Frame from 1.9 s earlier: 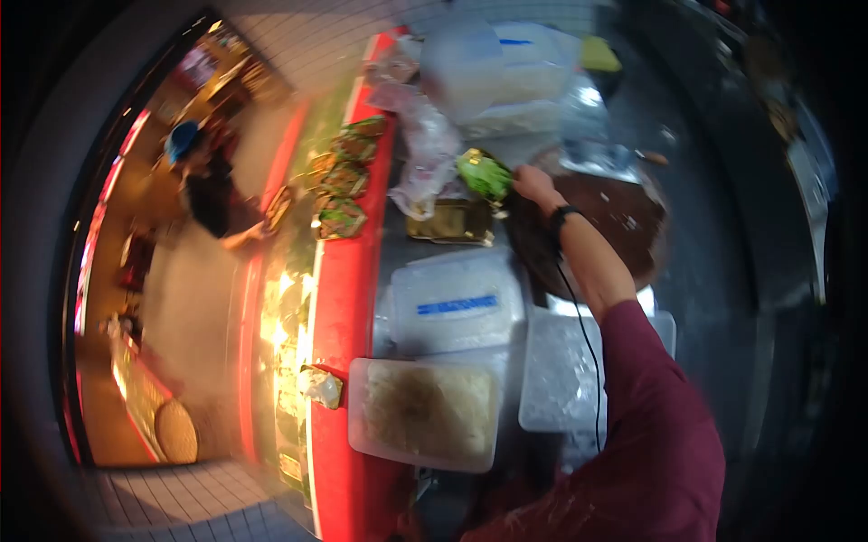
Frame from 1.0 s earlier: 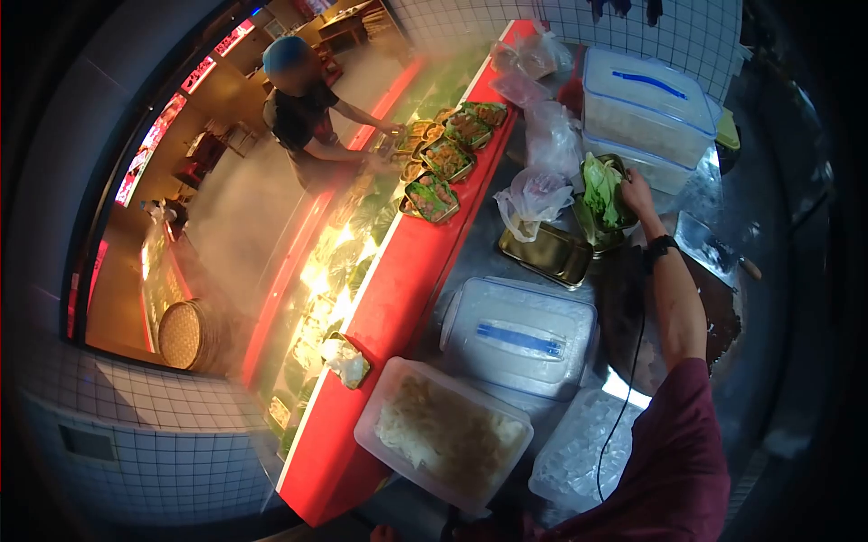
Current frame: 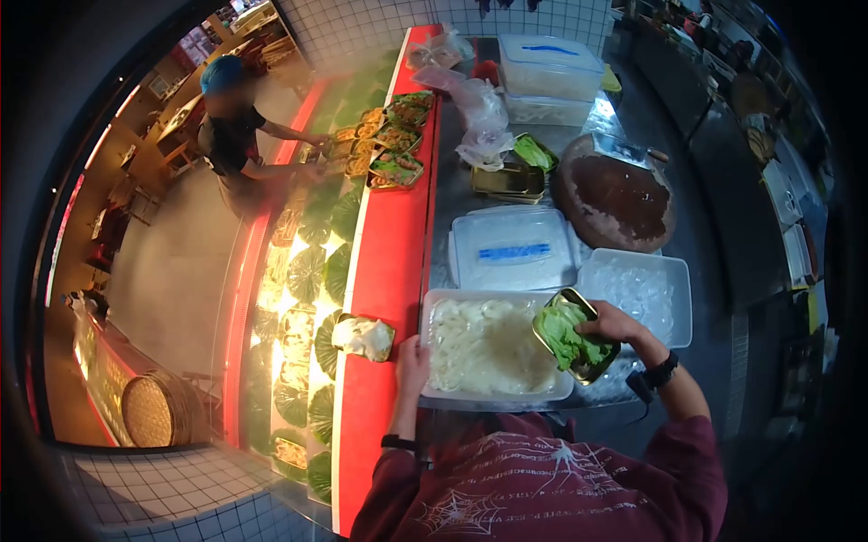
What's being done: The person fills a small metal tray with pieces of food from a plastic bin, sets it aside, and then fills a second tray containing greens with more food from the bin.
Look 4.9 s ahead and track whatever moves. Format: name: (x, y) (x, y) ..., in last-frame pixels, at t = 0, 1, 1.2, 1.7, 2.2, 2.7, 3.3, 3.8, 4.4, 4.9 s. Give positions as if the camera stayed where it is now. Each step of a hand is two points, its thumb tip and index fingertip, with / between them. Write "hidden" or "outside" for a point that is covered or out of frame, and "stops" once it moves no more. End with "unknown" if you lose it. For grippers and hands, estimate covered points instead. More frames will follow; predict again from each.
small gold metal tray lined with lettuce: (575, 336) (583, 343) (658, 329) (636, 288) (621, 295) (611, 310) (643, 308) (639, 306) (635, 296) (621, 293)
left hand: (426, 349)/(419, 339) (427, 348)/(423, 337) (425, 349)/(420, 336) (598, 340)/(587, 312) (614, 326)/(589, 294) (612, 321)/(589, 294) (636, 311)/(633, 283) (654, 296)/(653, 274) (657, 319)/(658, 290) (650, 322)/(654, 294)
right hand: (579, 331)/(570, 313) (595, 340)/(597, 322) (671, 326)/(675, 316) (640, 288)/(642, 285) (624, 301)/(628, 288) (619, 307)/(616, 296) (651, 297)/(640, 296) (652, 286)/(634, 288) (652, 286)/(635, 291) (641, 291)/(624, 293)

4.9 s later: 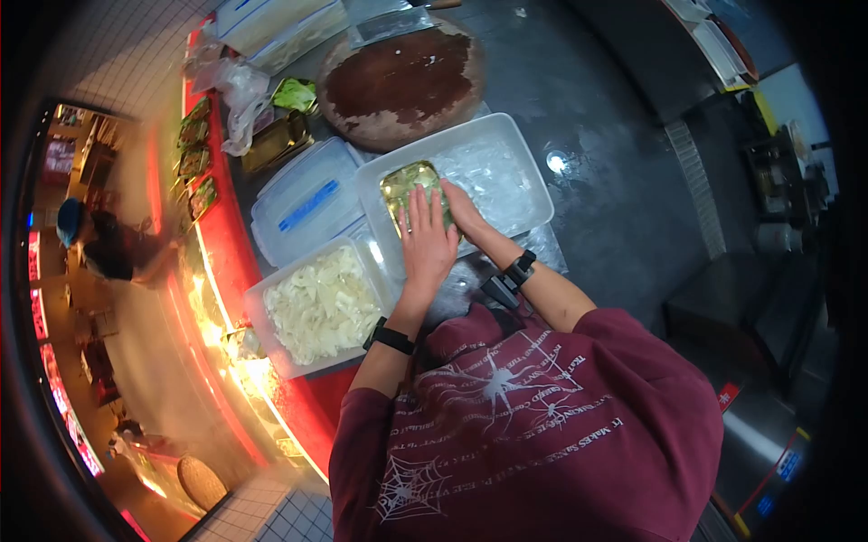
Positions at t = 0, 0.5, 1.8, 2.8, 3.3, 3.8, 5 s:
small gold metal tray lined with lettuce: (414, 198) (417, 201) (343, 354) (293, 368) stops
white tripe slice: hidden hidden hidden (307, 308) (258, 375) (274, 359) (277, 360)
left hand: (449, 225)/(433, 191) (453, 242)/(428, 210) (330, 373)/(333, 361) (278, 379)/(283, 371) (279, 376)/(283, 367) stops
right hand: (444, 180)/(432, 189) (444, 182)/(427, 193) (333, 321)/(335, 328) (307, 310)/(316, 306) (262, 374)/(264, 368) (266, 363)/(265, 354) (332, 291)/(324, 278)

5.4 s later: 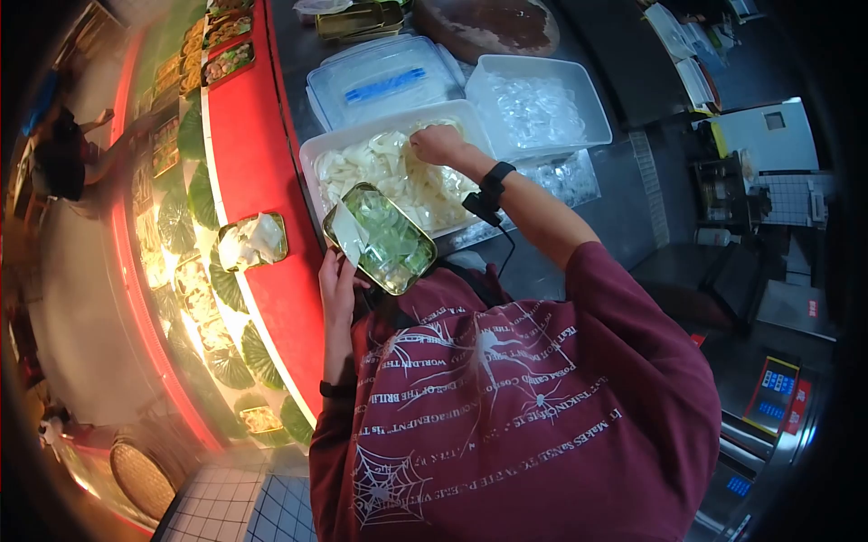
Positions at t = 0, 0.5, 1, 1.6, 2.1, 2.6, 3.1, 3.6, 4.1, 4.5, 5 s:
white tripe slice: (415, 146) (423, 149) (399, 165) (367, 213) stops
large fringed white tripe slice: hidden hidden hidden hidden (419, 171) (410, 160) (410, 177) (383, 256) (382, 252) (399, 241) (415, 234)
right hand: (421, 150)/(419, 146) (429, 156)/(430, 153) (408, 167)/(410, 163) (417, 182)/(410, 164) (414, 170)/(419, 151) (409, 168)/(410, 152) (422, 178)/(404, 143) (400, 255)/(375, 230) (393, 249)/(367, 226) (416, 233)/(397, 208) (435, 231)/(415, 214)

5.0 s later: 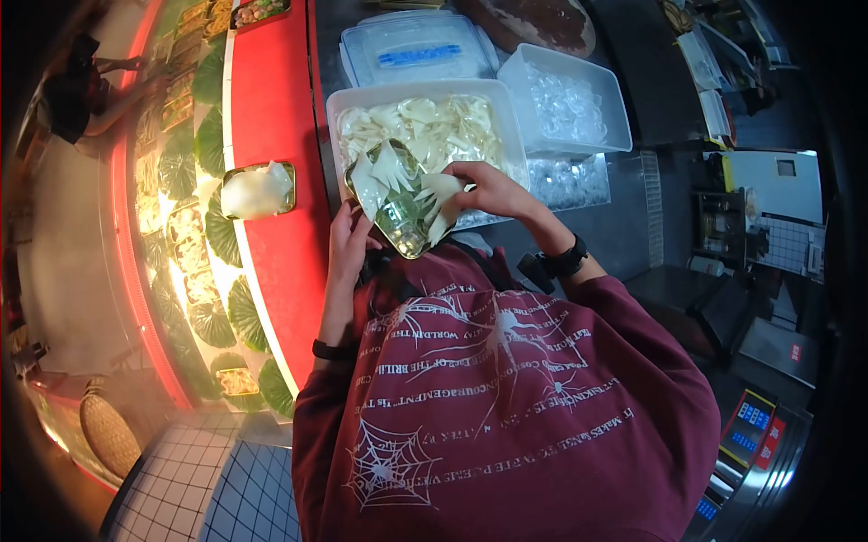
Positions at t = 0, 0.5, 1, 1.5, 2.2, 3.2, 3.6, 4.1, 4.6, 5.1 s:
large fringed white tripe slice: (438, 201) (429, 186) (431, 190) (419, 201) (427, 203) (428, 210) (432, 209) (434, 209) (429, 227) (436, 213)
white tripe slice: hidden hidden hidden hidden hidden (453, 136) (479, 122) (415, 160) (401, 193) (404, 207)
right hand: (460, 200)/(441, 180) (449, 183)/(447, 171) (451, 187)/(448, 177) (447, 205)/(442, 199) (459, 214)/(443, 201) (462, 140)/(462, 138) (483, 118)/(484, 119) (437, 152)/(433, 140) (427, 211)/(423, 199) (474, 140)/(466, 127)

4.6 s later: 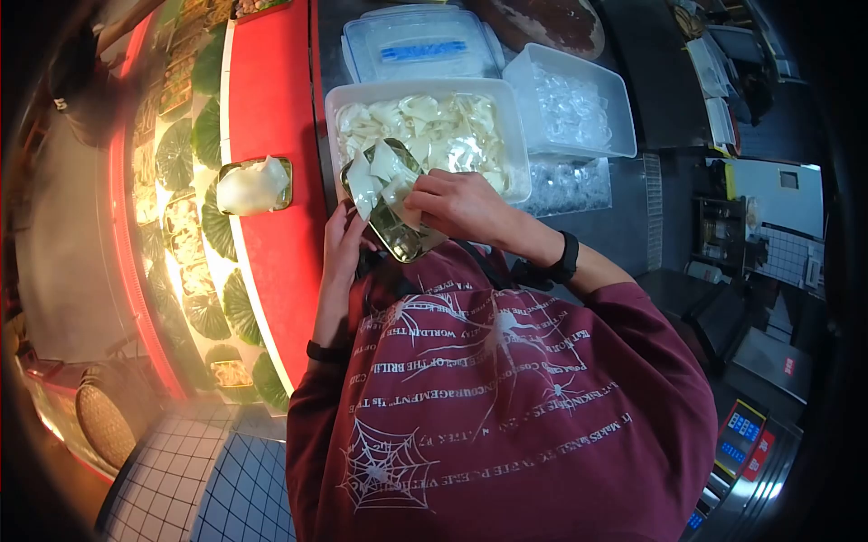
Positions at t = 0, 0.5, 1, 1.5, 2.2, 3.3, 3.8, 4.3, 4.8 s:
small gold metal tray lined with lettuce: (396, 201) (396, 200) (374, 206) (372, 207) (380, 203) (365, 193) (357, 192) (361, 197) (367, 203)
white tripe slice: (361, 186) (360, 186) (332, 195) (332, 196) (340, 193) (324, 181) (316, 184) (319, 185) (325, 193)
white tripe slice: (385, 163) (385, 163) (355, 170) (353, 173) (361, 164) (347, 160) (337, 161) (342, 163) (347, 169)
large fringed white tripe slice: (427, 230) (435, 216) (416, 220) (414, 219) (425, 218) (393, 173) (397, 181) (402, 184) (402, 186)
white tripe slice: (399, 198) (402, 209) (378, 217) (376, 216) (391, 214) (367, 189) (362, 192) (367, 197) (367, 198)
white tripe slice: hidden hidden (416, 142) (443, 155) (381, 184) (355, 223) (350, 233) (360, 229) (359, 228)
left hand: (364, 210)/(368, 199) (365, 209)/(366, 196) (338, 220)/(340, 207) (338, 222)/(338, 209) (348, 216)/(350, 206) (339, 215)/(338, 203) (332, 216)/(333, 206) (336, 220)/(337, 209) (341, 225)/(341, 215)
right hand: (425, 217)/(421, 205) (476, 142)/(469, 129) (415, 142)/(420, 132) (454, 155)/(443, 152) (397, 190)/(402, 187) (374, 222)/(377, 217) (386, 241)/(372, 215) (396, 242)/(403, 230) (383, 239)/(387, 226)

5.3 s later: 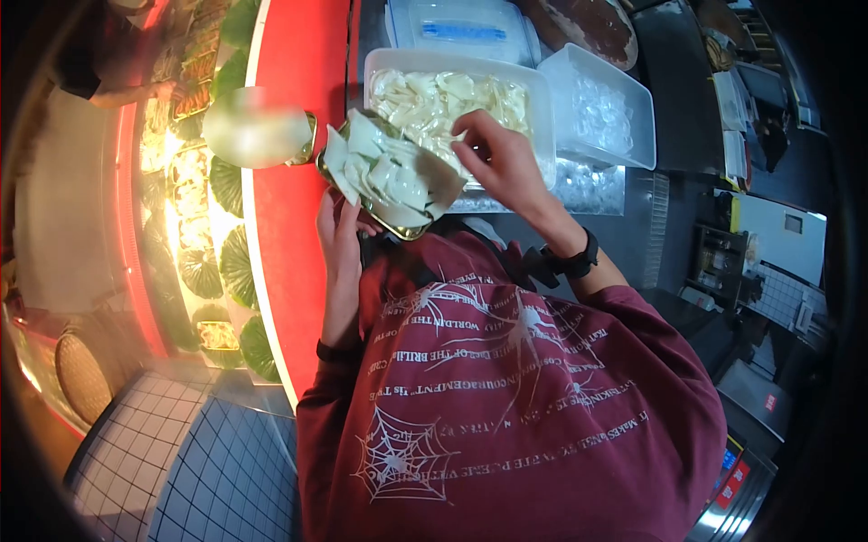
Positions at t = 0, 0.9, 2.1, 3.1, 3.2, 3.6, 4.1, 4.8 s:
small gold metal tray lined with lettuce: (387, 175) (275, 214) (270, 196) (252, 212) (250, 210) (242, 214) (235, 216) (242, 211)
left hand: (356, 194)/(355, 180) (273, 237)/(271, 227) (267, 228)/(265, 224) (261, 236)/(255, 224) (255, 236)/(247, 222) (261, 238)/(248, 221) (259, 231)/(242, 215) (242, 242)/(227, 229)
right hand: (459, 149)/(461, 136) (471, 131)/(464, 120) (349, 182)/(344, 181) (299, 190)/(292, 178) (296, 191)/(287, 177) (286, 199)/(266, 172) (288, 207)/(261, 190) (322, 198)/(304, 194)

